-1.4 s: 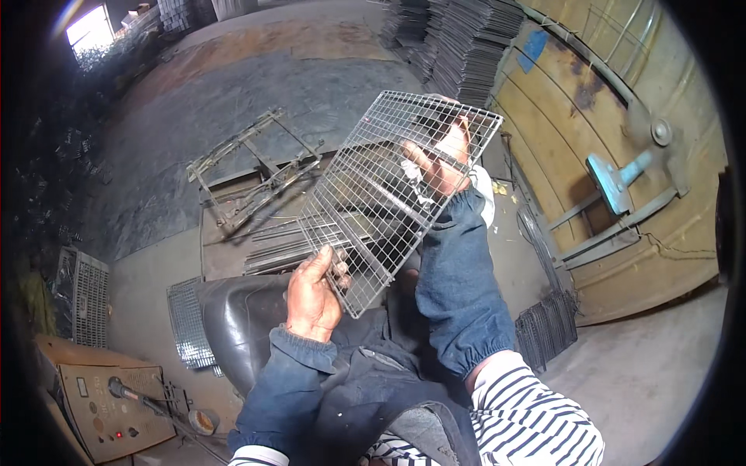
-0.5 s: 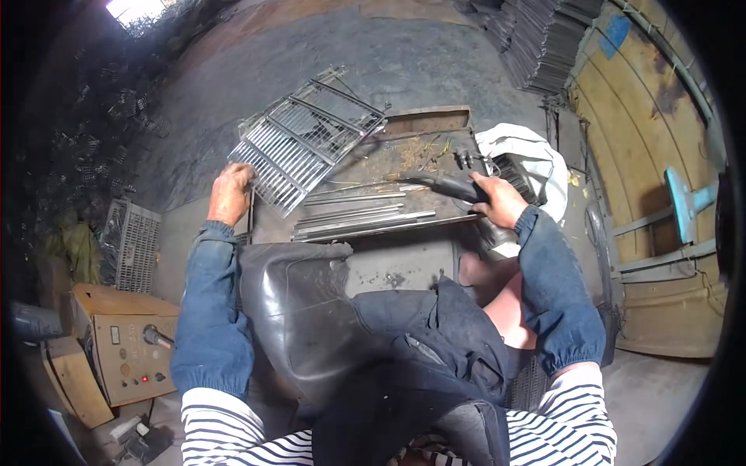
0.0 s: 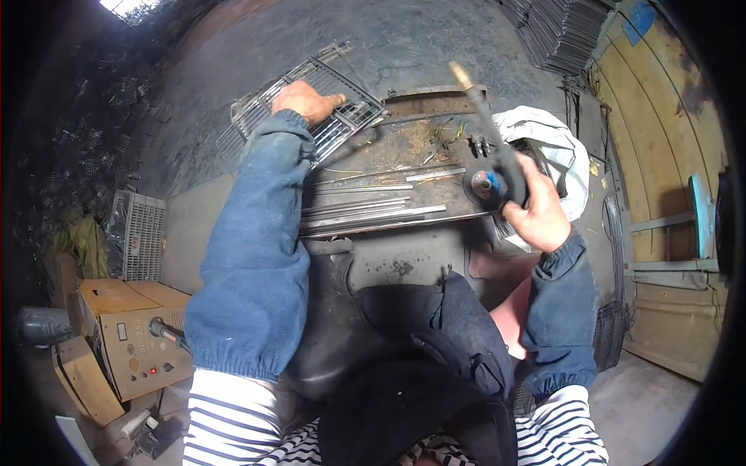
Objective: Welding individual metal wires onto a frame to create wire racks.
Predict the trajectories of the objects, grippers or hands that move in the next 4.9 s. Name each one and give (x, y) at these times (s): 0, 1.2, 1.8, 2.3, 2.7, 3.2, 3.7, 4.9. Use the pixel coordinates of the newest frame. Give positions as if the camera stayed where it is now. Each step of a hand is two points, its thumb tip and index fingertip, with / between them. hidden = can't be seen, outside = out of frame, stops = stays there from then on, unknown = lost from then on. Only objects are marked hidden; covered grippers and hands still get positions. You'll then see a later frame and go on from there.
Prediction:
wire mesh rack with crossbars: (305, 120) (310, 117) (311, 116) (309, 116) (309, 116) (306, 130) (214, 48) (686, 212)
welding torch: (499, 146) (426, 178) (423, 180) (422, 181) (430, 182) (449, 173) stops
left hand: (343, 97)/(308, 100) (335, 103)/(310, 98) (334, 103)/(311, 98) (333, 104)/(315, 101) (332, 101)/(309, 100) (225, 185)/(238, 148) (192, 112)/(197, 111) (561, 271)/(566, 294)
right hand: (512, 202)/(510, 150) (443, 208)/(441, 177) (437, 211)/(436, 178) (436, 209)/(435, 176) (448, 210)/(447, 177) (465, 191)/(465, 168) (466, 173)/(476, 129) (616, 250)/(671, 237)

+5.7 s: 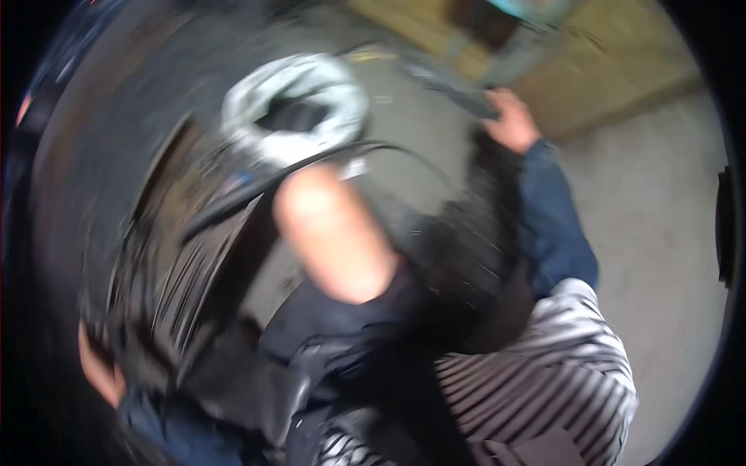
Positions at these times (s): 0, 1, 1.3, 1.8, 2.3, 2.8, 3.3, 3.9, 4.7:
metal welding jig frame: hidden (123, 263) (117, 259) (117, 257) (116, 262) (113, 262) (113, 267) (113, 272) (108, 273)
flat metal strip: hidden hidden (101, 218) (122, 187) (108, 213) stops
flat metal strip: hidden hidden hidden hidden (194, 301) (180, 317) (102, 221) (91, 237) (91, 237)
left hand: (89, 333)/(85, 319) (116, 309)/(122, 316) (113, 308)/(120, 311) stops
right hand: (489, 122)/(488, 93) (197, 259)/(183, 260) (126, 212)/(117, 201) (131, 179)/(131, 174) (207, 282)/(199, 281) (181, 279)/(173, 278) (116, 220)/(114, 212) (115, 245)/(110, 237) (109, 240)/(100, 235)

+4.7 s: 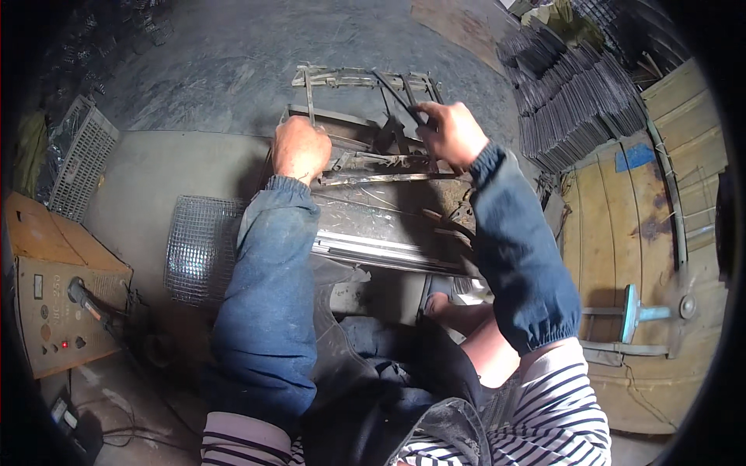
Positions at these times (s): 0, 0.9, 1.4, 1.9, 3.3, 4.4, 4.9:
welding torch: (456, 227) (456, 227) (456, 227) (456, 227) (456, 227) (456, 227) (508, 231)
metal welding jig frame: (367, 122) (376, 129) (374, 125) (364, 121) (390, 138) stops
flat metal strip: (401, 100) (388, 124) (388, 124) hidden hidden hidden hidden
flat metal strip: hidden (354, 238) (370, 234) (362, 93) hidden hidden hidden
wire mesh panel: (204, 248) (204, 248) (204, 248) (204, 248) (210, 259) (398, 125) (410, 133)
left hand: (317, 130)/(307, 132) (324, 126)/(309, 131) (320, 129)/(307, 133) (322, 132)/(313, 137) (148, 304)/(154, 308) (323, 113)/(298, 95) (415, 184)/(423, 156)
right hand: (422, 131)/(417, 112) (392, 247)/(384, 239) (406, 250)/(397, 236) (373, 115)/(373, 108) (495, 223)/(497, 199) (480, 219)/(494, 189) (510, 272)/(518, 238)

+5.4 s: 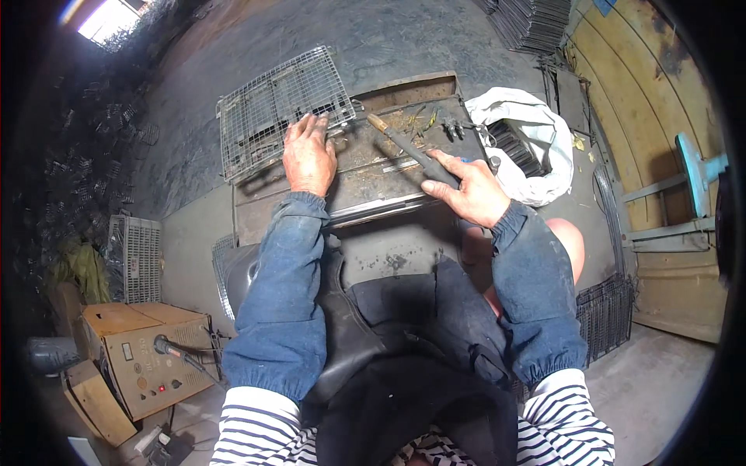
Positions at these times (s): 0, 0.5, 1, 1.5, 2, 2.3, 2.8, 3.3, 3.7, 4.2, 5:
welding torch: (424, 161) (411, 156) (411, 156) (400, 156) (389, 154) (390, 156) (389, 154) (389, 156) (389, 154) (378, 168) (371, 178)
left hand: (326, 141)/(323, 117) (323, 141)/(321, 116) (320, 142)/(319, 119) (305, 142)/(300, 115) (306, 140)/(302, 117) (310, 147)/(303, 118) (311, 141)/(302, 117) (313, 147)/(312, 124) (311, 144)/(304, 125) (278, 164)/(272, 139) (290, 170)/(287, 151)
right hand: (428, 187)/(433, 151) (415, 178)/(420, 150) (415, 177)/(419, 150) (409, 180)/(413, 154) (395, 174)/(403, 151) (392, 173)/(396, 160) (394, 171)/(401, 152) (391, 176)/(397, 153) (392, 172)/(398, 151) (390, 189)/(393, 162) (369, 191)/(371, 177)

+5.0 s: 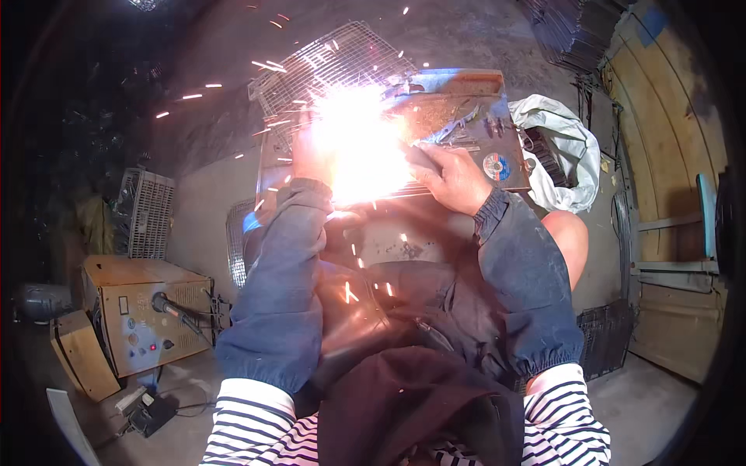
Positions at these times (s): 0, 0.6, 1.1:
left hand: (331, 137)/(331, 119) (328, 127)/(321, 105) (332, 134)/(326, 110)

